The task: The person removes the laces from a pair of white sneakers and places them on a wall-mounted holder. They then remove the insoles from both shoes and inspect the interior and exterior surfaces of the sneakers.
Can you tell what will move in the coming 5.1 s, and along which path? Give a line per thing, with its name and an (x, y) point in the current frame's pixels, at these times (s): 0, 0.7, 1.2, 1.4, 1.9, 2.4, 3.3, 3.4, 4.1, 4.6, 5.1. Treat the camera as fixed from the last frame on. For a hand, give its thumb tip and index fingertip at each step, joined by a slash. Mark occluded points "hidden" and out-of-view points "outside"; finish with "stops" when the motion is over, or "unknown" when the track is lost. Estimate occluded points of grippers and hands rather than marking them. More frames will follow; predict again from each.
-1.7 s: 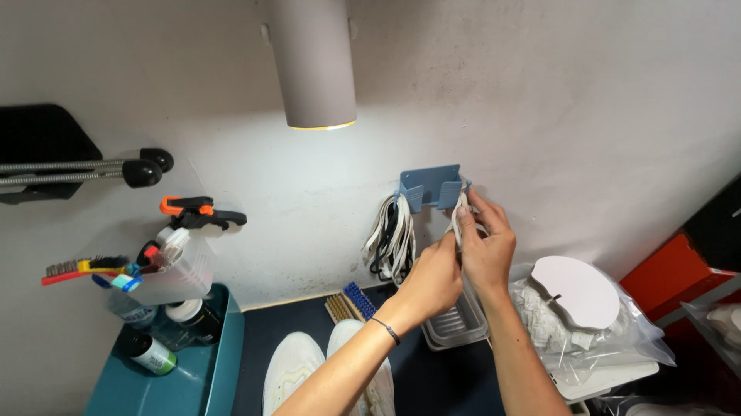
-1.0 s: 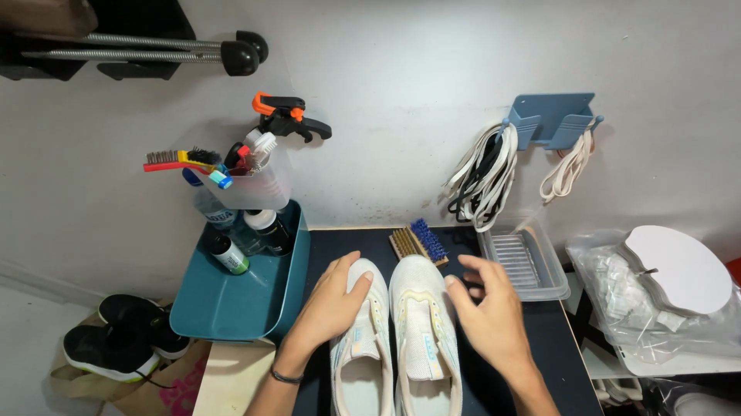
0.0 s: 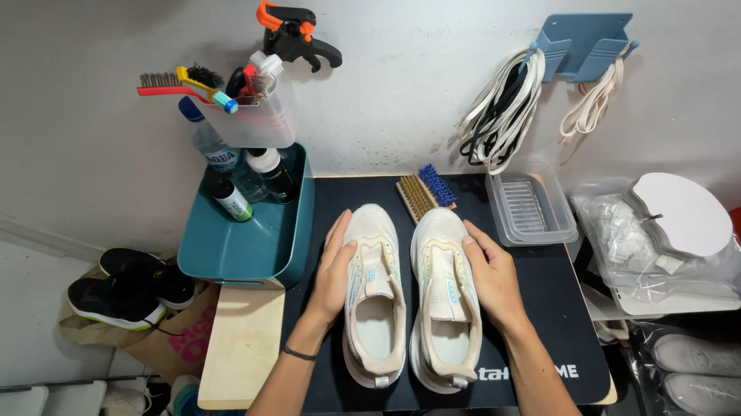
white sneaker (left foot): (374, 295) (374, 305) (393, 260) (451, 247) (641, 282) outside (632, 317) (634, 317) (626, 313) (623, 314) (611, 318)
white sneaker (right foot): (446, 298) (440, 296) (456, 282) stops
left hand: (351, 246)/(348, 214) (372, 224)/(368, 217) (342, 157)/(348, 158) (367, 156)/(372, 163) (569, 225)/(536, 206) (608, 409)/(599, 362) (529, 361)/(531, 341) (527, 361)/(529, 341) (531, 360)/(532, 341) (554, 349)/(558, 340) (460, 253)/(465, 235)
right hand: (469, 237)/(465, 223) (423, 308)/(416, 270) (505, 378)/(450, 272) (449, 367)/(511, 256) (634, 349)/(684, 318) outside (626, 318)/(665, 319) (626, 316)/(666, 316) (613, 305)/(642, 315) (618, 309)/(665, 311) (740, 330)/(703, 337)

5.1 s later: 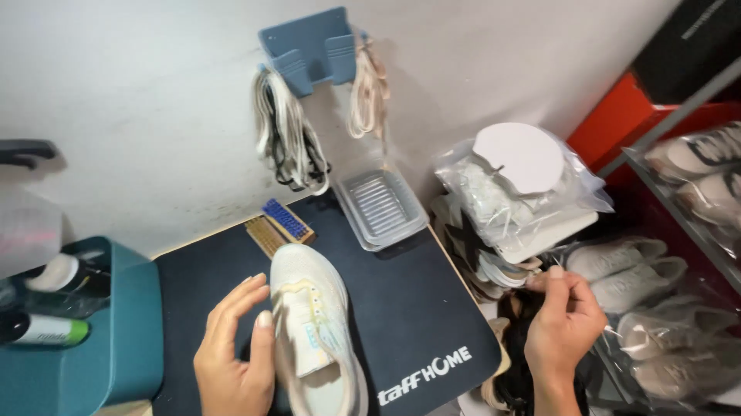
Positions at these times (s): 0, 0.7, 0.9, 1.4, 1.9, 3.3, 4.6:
white sneaker (right foot): (315, 333) (270, 359) (237, 339) (230, 330) (232, 304) (219, 326) (207, 312)
left hand: (262, 315)/(268, 291) (195, 310)/(225, 292) (156, 280)/(191, 274) (163, 280)/(192, 284) (169, 282)/(212, 258) (149, 287)/(225, 260) (122, 294)/(194, 255)
right hand: (559, 269)/(537, 286) (278, 306)/(277, 284) (245, 266)/(252, 285) (221, 277)/(224, 263) (230, 259)/(228, 242) (234, 259)/(224, 245) (216, 337)/(209, 263)

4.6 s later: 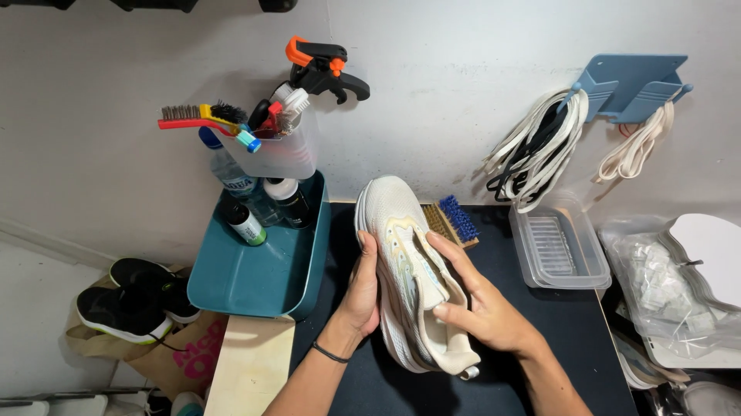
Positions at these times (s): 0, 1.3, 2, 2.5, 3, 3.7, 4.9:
white sneaker (right foot): (411, 277) (429, 254) (428, 297) (417, 317) (414, 320) (411, 321) (442, 301)
left hand: (363, 233)/(405, 222) (418, 266)/(417, 223) (375, 231)/(382, 223) (384, 248)/(394, 253) (404, 255)/(391, 275) (394, 248)/(386, 271) (372, 243)/(363, 209)
right hand: (434, 308)/(430, 237) (464, 287)/(459, 233) (466, 283)/(455, 271) (439, 237)/(444, 238) (463, 233)/(438, 249) (449, 246)/(442, 268) (471, 264)/(456, 266)

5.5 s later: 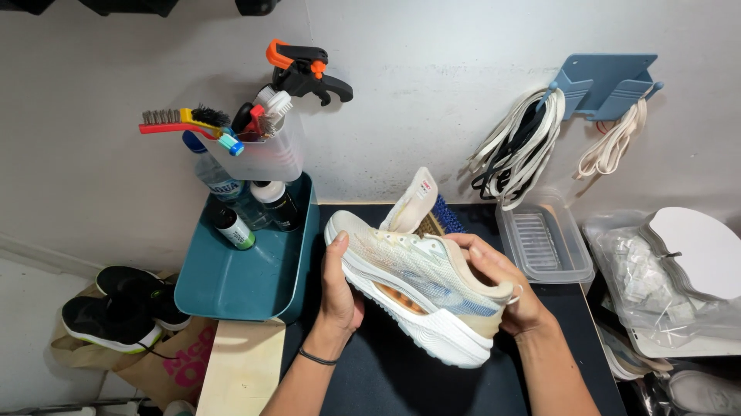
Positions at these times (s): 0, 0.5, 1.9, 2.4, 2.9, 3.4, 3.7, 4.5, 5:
white sneaker (right foot): (417, 289) (409, 269) (406, 291) (408, 290) (407, 294) (400, 309) (405, 302) (421, 306) (416, 301)
left hand: (351, 225)/(349, 214) (325, 230)/(357, 206) (338, 224)/(344, 210) (337, 225)/(340, 208) (334, 228)/(348, 226) (343, 228)/(362, 231) (375, 239)/(372, 214) (384, 249)/(394, 218) (398, 293)/(399, 215)
right hand: (469, 249)/(441, 241) (463, 304)/(453, 222) (445, 263)/(439, 278) (446, 287)/(448, 283) (433, 276)/(429, 259) (424, 268)/(395, 257) (430, 262)/(429, 279) (454, 253)/(417, 242) (450, 279)/(431, 234)

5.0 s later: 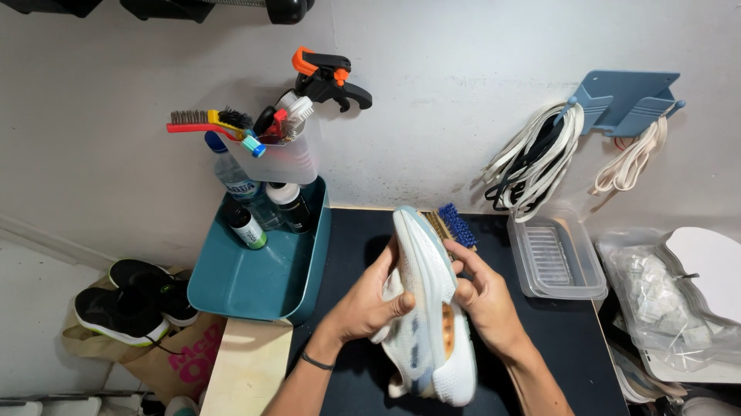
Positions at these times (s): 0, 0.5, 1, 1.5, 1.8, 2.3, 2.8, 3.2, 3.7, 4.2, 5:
white sneaker (right foot): (428, 310) (410, 315) (404, 318) (405, 314) (414, 312) (416, 314) (417, 313) (419, 312) (415, 311) (409, 308) (399, 319)
left hand: (413, 300)/(415, 222) (369, 293)/(406, 276) (370, 285)/(406, 279) (393, 274)/(404, 226) (413, 272)/(388, 212) (414, 285)/(386, 211) (414, 285)/(385, 210) (416, 285)/(384, 211) (413, 282)/(385, 211) (410, 277)/(382, 217) (361, 231)/(379, 228)
right hand: (463, 289)/(444, 243) (435, 313)/(450, 258) (442, 287)/(443, 240) (433, 293)/(426, 246) (426, 294)/(425, 245) (437, 283)/(420, 249) (453, 269)/(423, 250) (451, 273)/(420, 256) (449, 272)/(426, 249) (433, 289)/(427, 248) (428, 276)/(441, 304)

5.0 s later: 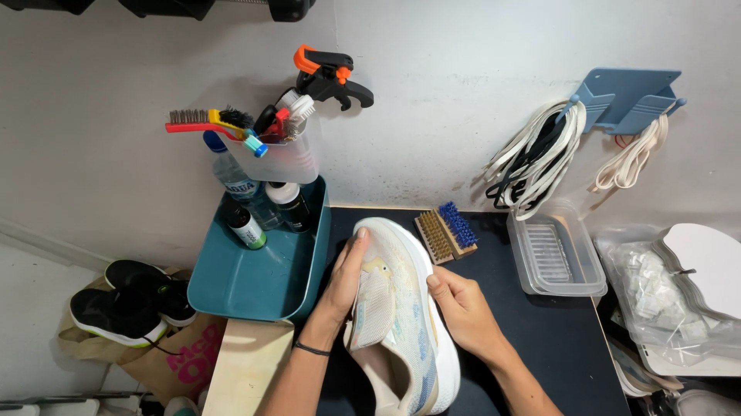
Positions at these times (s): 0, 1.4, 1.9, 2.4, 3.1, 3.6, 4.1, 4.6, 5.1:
white sneaker (right foot): (401, 318) (418, 316) (436, 320) (435, 313) stops
blue-bristled wooden brush: (457, 228) (487, 219) (474, 224) (376, 199) (352, 204) stops
yellow-bristled wooden brush: (435, 236) (468, 232) (454, 230) (361, 221) (343, 219) (343, 221) (346, 223) (400, 202) (406, 210)
left hand: (362, 231)/(379, 227) (389, 239)/(390, 251) (410, 253)/(403, 249) (348, 239)/(359, 233) (354, 247)/(342, 236) (361, 249)/(324, 240) (361, 251)/(330, 240) (363, 242)/(361, 224) (367, 238)/(366, 220)
right hand: (430, 276)/(443, 303) (459, 251)/(486, 219) (449, 250)/(481, 219) (384, 245)/(380, 186) (364, 241)/(355, 193) (366, 240)/(362, 196) (379, 239)/(380, 215) (427, 216)/(431, 191) (429, 226)/(432, 209)

